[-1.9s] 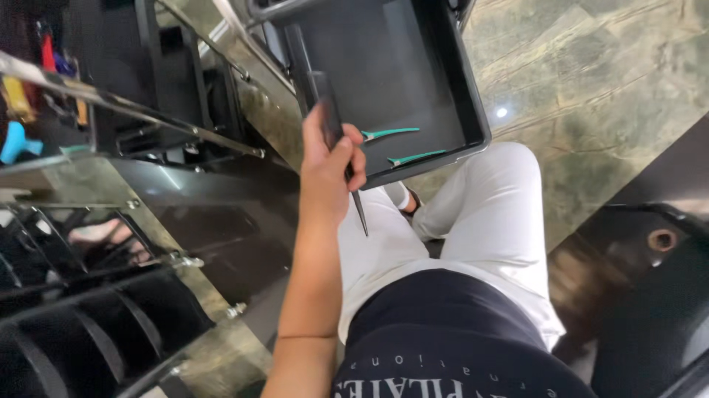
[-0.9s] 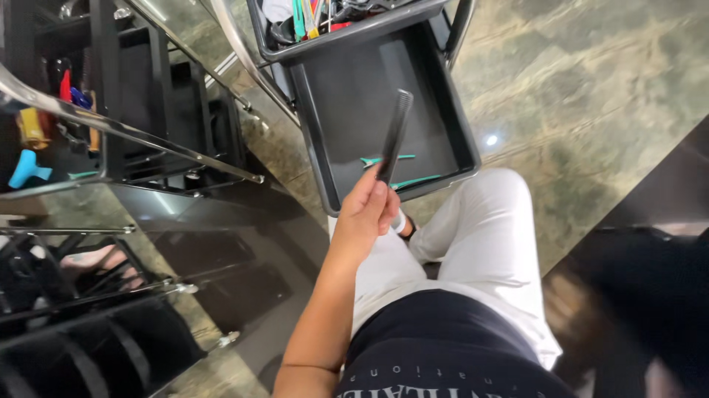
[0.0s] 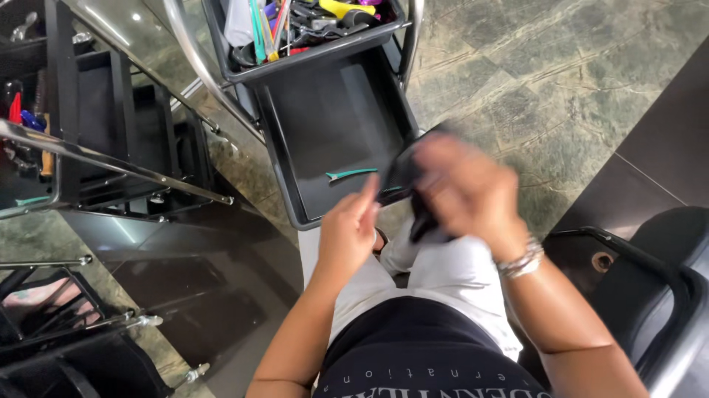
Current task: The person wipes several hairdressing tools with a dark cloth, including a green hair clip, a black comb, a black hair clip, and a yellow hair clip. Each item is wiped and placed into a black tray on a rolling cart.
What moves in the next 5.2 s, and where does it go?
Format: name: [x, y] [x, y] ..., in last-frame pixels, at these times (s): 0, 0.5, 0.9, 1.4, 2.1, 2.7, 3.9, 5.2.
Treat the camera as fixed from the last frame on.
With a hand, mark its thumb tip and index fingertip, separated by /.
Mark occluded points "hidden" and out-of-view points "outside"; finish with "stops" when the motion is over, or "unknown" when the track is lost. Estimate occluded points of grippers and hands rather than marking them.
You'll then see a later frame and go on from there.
black tail comb: [393, 186] [403, 174] [338, 164] [324, 163] [317, 158] stops
dark cloth: [427, 182] [403, 259] [393, 263] [385, 213] [454, 196] [470, 186] [520, 280] [442, 231]
left hand: [373, 211]/[377, 186] [388, 192]/[389, 188] [340, 162]/[350, 164] [331, 173]/[322, 160] [429, 214]/[420, 191] [417, 205]/[421, 182] [568, 213]/[551, 206] [340, 144]/[338, 128]
right hand: [423, 174]/[420, 148] [392, 199]/[396, 184] [360, 222]/[360, 223] [363, 171]/[365, 162] [493, 151]/[461, 132] [548, 152]/[537, 164] [595, 265]/[618, 277] [463, 176]/[442, 188]

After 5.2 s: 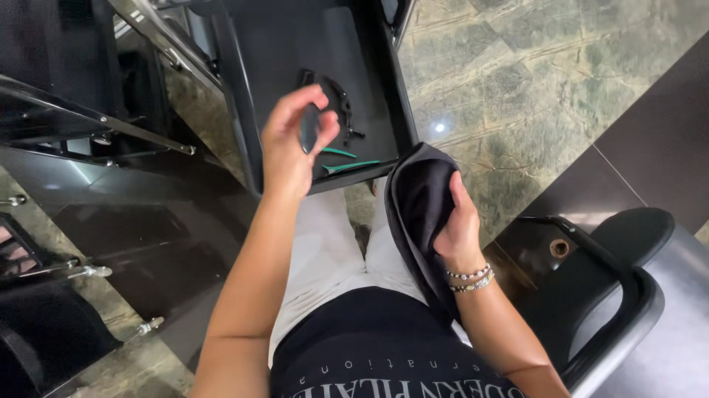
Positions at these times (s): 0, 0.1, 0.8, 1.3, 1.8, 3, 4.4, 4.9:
dark cloth: [421, 221] [419, 218] [417, 244] [435, 196] [415, 225] [388, 221] [410, 216] [405, 214]
black oval stone: [309, 127] [322, 149] hidden hidden hidden hidden hidden hidden
black hair clip: [345, 107] [345, 107] [381, 103] outside hidden hidden hidden hidden
left hand: [317, 110]/[316, 89] [310, 125]/[327, 112] [377, 117]/[368, 105] outside [332, 142]/[368, 134] [354, 186]/[379, 149] [338, 165]/[351, 154] [325, 166]/[354, 188]
right hand: [452, 163]/[428, 174] [456, 165]/[426, 176] [412, 193]/[412, 198] [450, 104]/[421, 125] [348, 211]/[348, 173] [354, 251]/[359, 194] [336, 216]/[337, 197] [344, 248]/[333, 201]

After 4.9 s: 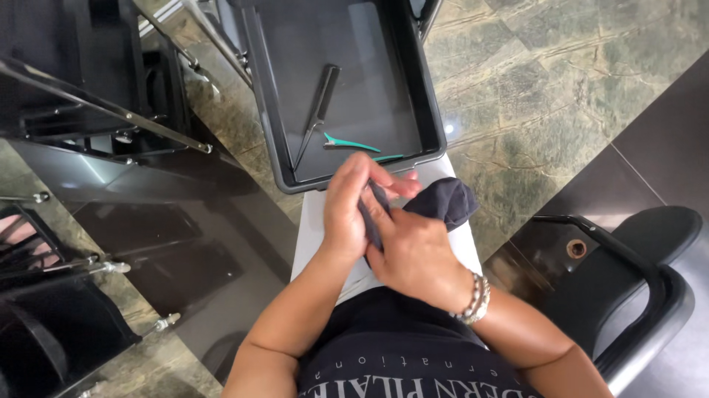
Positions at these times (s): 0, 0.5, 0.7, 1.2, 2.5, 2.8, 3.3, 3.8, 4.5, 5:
dark cloth: [434, 208] [435, 207] [438, 204] [443, 201] [443, 203] [448, 199] [431, 205] stops
black oval stone: hidden hidden hidden hidden hidden hidden hidden hidden [348, 180] [363, 176]
left hand: [359, 159]/[386, 181] [351, 162]/[372, 195] [354, 164]/[374, 202] [364, 164]/[377, 197] [346, 157]/[367, 186] [356, 164]/[370, 191] [357, 154]/[374, 188] [373, 159]/[382, 191] [344, 147]/[364, 180] [361, 155]/[378, 188]
right hand: [372, 242]/[363, 195] [370, 245]/[363, 204] [368, 247]/[358, 213] [377, 241]/[361, 204] [375, 246]/[361, 197] [374, 243]/[354, 201] [378, 253]/[365, 199] [373, 247]/[377, 207] [373, 255]/[364, 197] [371, 242]/[363, 183]

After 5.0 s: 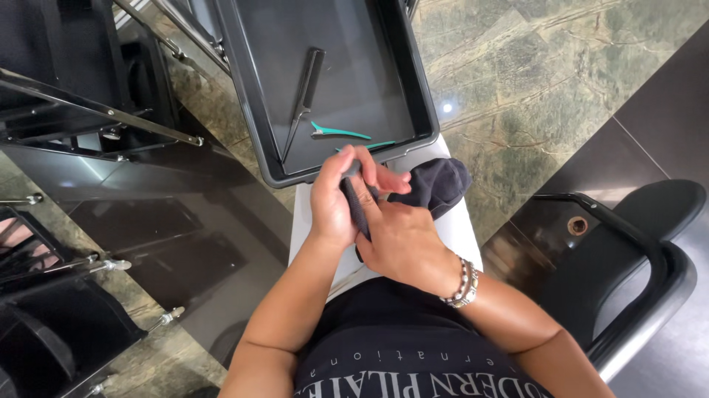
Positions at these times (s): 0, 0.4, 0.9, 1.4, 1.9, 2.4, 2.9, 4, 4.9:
dark cloth: [428, 192] [424, 193] [438, 192] [426, 189] [440, 188] [393, 178] [424, 188] [426, 189] [422, 182]
black oval stone: [351, 169] [329, 168] hidden hidden hidden [405, 187] hidden hidden [345, 171]
left hand: [347, 147]/[367, 181] [316, 128]/[332, 153] [364, 165]/[393, 142] [343, 163]/[374, 123] [351, 174]/[389, 132] [393, 192]/[406, 138] [363, 150]/[352, 146] [340, 172]/[371, 138] [359, 172]/[367, 156]
right hand: [364, 235]/[353, 175] [380, 231]/[366, 196] [387, 163]/[381, 115] [401, 157]/[386, 125] [408, 162]/[392, 114] [415, 142]/[407, 101] [361, 218]/[357, 206] [361, 246]/[345, 197] [356, 234]/[353, 193]

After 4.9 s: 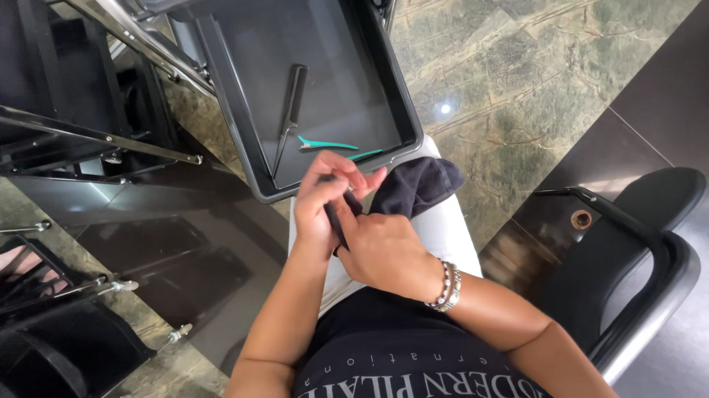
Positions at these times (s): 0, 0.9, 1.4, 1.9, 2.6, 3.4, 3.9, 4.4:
left hand: [344, 184]/[351, 168] [327, 165]/[350, 155] [323, 180]/[355, 144] [341, 177]/[363, 142] [349, 175]/[351, 162] [350, 175]/[344, 159] [351, 188]/[353, 161] [348, 172]/[372, 176]
right hand: [346, 245]/[341, 204] [356, 220]/[354, 166] [358, 208]/[349, 161] [364, 181]/[353, 165] [340, 220]/[340, 207] [338, 226]/[360, 221] [334, 237]/[337, 221] [344, 217]/[351, 200]

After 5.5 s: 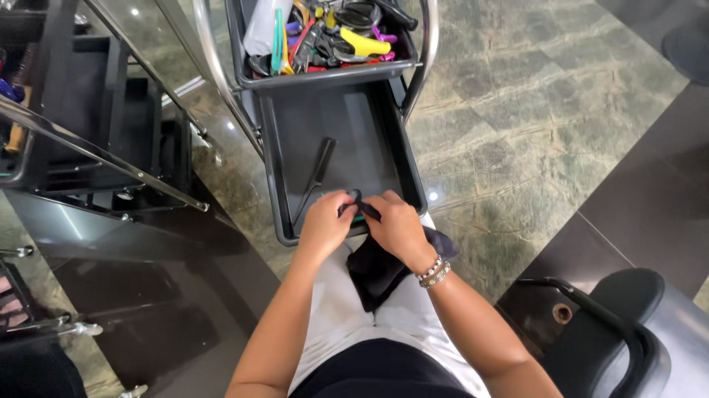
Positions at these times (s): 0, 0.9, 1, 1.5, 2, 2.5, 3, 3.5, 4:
dark cloth: [385, 265] [419, 164] [413, 149] [462, 178] [432, 307] [434, 313] [418, 307] [419, 313] [433, 311]
black oval stone: [350, 203] [380, 185] stops
yellow hair clip: [363, 44] [374, 48] [372, 45] [352, 72] [368, 220] [390, 247] [403, 273] [408, 265] [397, 244]
left hand: [356, 206]/[355, 200] [369, 53]/[374, 45] [369, 54]/[371, 46] [345, 56]/[354, 44] [353, 195]/[380, 190] [379, 235]/[397, 235] [399, 247]/[415, 260] [402, 246]/[421, 253] [384, 232]/[401, 222]
right hand: [367, 214]/[364, 204] [393, 66]/[391, 53] [391, 65]/[390, 53] [506, 100]/[512, 94] [425, 254]/[428, 245] [404, 235]/[410, 225] [435, 222]/[448, 201] [445, 223]/[448, 204] [406, 246]/[393, 253]

